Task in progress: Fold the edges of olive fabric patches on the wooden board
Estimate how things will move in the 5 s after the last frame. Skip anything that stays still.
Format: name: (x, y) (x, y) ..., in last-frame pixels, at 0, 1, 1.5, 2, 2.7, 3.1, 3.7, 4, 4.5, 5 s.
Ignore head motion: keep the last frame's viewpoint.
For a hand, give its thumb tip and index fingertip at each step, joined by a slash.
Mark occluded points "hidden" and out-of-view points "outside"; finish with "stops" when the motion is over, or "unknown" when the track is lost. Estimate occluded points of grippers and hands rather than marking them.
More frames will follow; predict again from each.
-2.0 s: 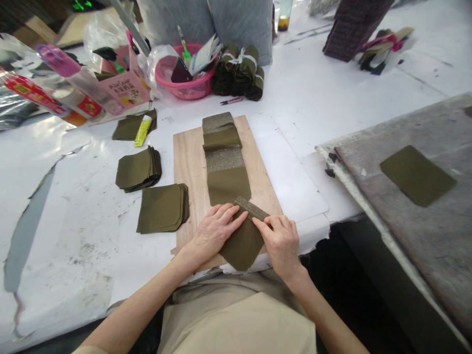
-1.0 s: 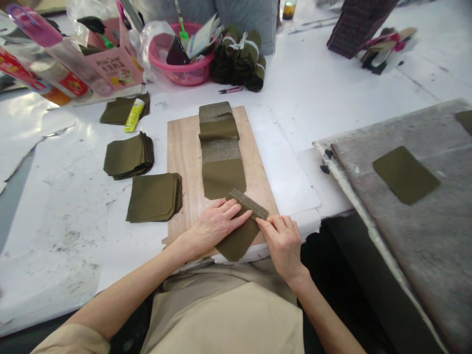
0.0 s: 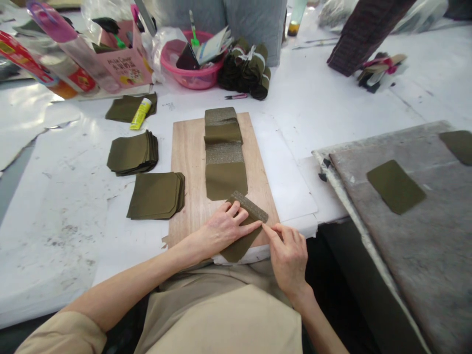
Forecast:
olive fabric patch: (240, 240) (229, 236) (225, 239) (198, 217) (157, 193) (152, 189) stops
left hand: (243, 227)/(261, 221) (218, 215)/(227, 206) (235, 220)/(240, 213) (192, 196)/(195, 198) (133, 190)/(134, 184) (161, 192)/(164, 187) (234, 208)/(235, 201) (234, 207)/(234, 202) (235, 206)/(230, 206) (233, 207)/(224, 201)
right hand: (271, 235)/(262, 225) (253, 221)/(254, 220) (248, 222)/(249, 227) unknown

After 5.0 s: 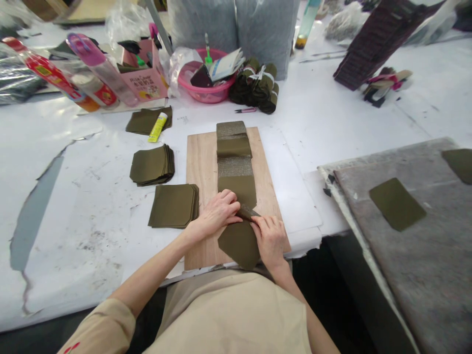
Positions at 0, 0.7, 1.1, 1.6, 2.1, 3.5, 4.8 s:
olive fabric patch: (240, 241) (241, 239) (241, 239) (242, 239) (241, 240) (248, 242) (252, 243)
left hand: (244, 220)/(236, 213) (241, 213)/(242, 214) (239, 217)/(243, 213) (239, 217)/(241, 215) (239, 218)/(241, 216) (241, 227)/(251, 218) (249, 230)/(260, 223)
right hand: (253, 223)/(252, 221) (255, 223)/(251, 218) (255, 222)/(250, 218) (256, 223)/(250, 217) (255, 223)/(248, 217) (263, 227)/(257, 222) (270, 232)/(264, 227)

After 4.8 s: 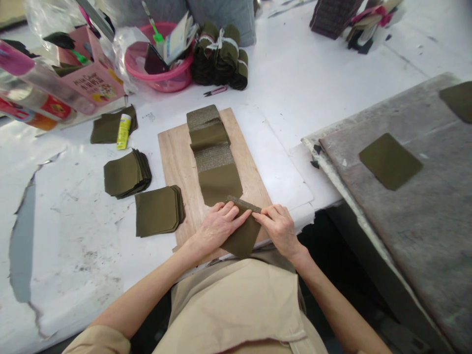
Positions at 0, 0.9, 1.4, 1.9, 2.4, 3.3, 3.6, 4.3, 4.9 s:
olive fabric patch: (243, 233) (244, 235) (244, 235) (238, 230) (241, 235) (166, 208) (165, 208) (157, 211) (157, 211)
left hand: (237, 220)/(248, 211) (243, 224)/(256, 215) (244, 225)/(257, 215) (224, 218)/(229, 210) (242, 219)/(241, 215) (137, 209)/(142, 212) (134, 211)/(137, 208) (218, 212)/(222, 209) (231, 214)/(231, 208)
right hand: (259, 218)/(252, 214) (269, 225)/(259, 216) (268, 222)/(260, 217) (254, 216)/(257, 217) (252, 219)/(252, 220) (252, 218)/(254, 212) (251, 217)/(253, 213) (249, 217)/(246, 216) (265, 208)/(264, 207)

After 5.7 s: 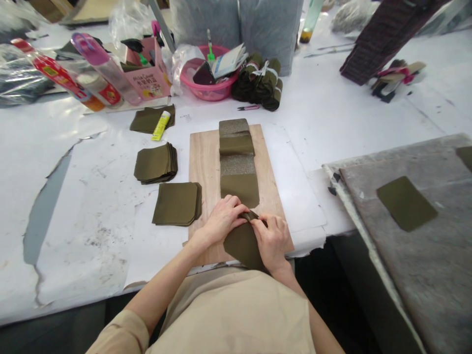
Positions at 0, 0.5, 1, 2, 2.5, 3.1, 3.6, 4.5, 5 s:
right hand: (255, 223)/(252, 223) (257, 224)/(252, 221) (272, 234)/(274, 230) (260, 224)/(255, 219) (260, 224)/(254, 219) (259, 224)/(252, 218) (258, 224)/(252, 218) (258, 225)/(252, 217) (263, 225)/(258, 222)

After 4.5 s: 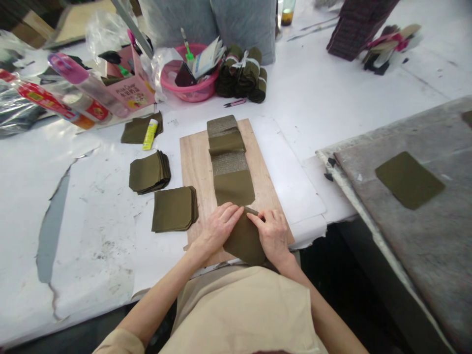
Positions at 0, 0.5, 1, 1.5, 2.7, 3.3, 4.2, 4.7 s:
olive fabric patch: (245, 239) (248, 239) (250, 240) (253, 241) (254, 242) (254, 242) (254, 243) (249, 235)
left hand: (234, 220)/(242, 210) (239, 223)/(247, 213) (243, 224)/(252, 215) (246, 226)/(258, 218) (253, 229)/(267, 222) (254, 230)/(268, 223) (255, 231)/(269, 225) (230, 221)/(233, 214)
right hand: (255, 221)/(248, 214) (260, 221)/(255, 218) (265, 223)/(258, 219) (272, 227)/(265, 222) (278, 230)/(272, 225) (279, 231)/(273, 226) (282, 231)/(272, 224) (285, 233)/(274, 227)

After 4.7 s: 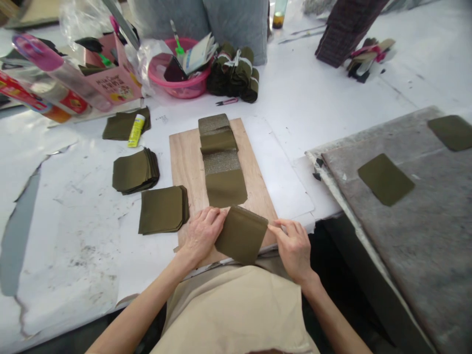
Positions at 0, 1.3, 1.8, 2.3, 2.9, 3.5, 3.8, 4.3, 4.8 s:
olive fabric patch: (241, 234) (189, 205) (172, 208) (163, 208) stops
olive fabric patch: hidden (242, 233) hidden hidden (240, 238) (236, 243) stops
left hand: (222, 221)/(226, 213) (159, 205)/(164, 207) (140, 211)/(142, 204) (177, 208)/(182, 206) (232, 224)/(236, 219) (234, 219)/(239, 211) (234, 218)/(240, 210) (233, 219)/(238, 214) (233, 219)/(238, 214)
right hand: (276, 231)/(266, 225) (259, 224)/(260, 217) unknown

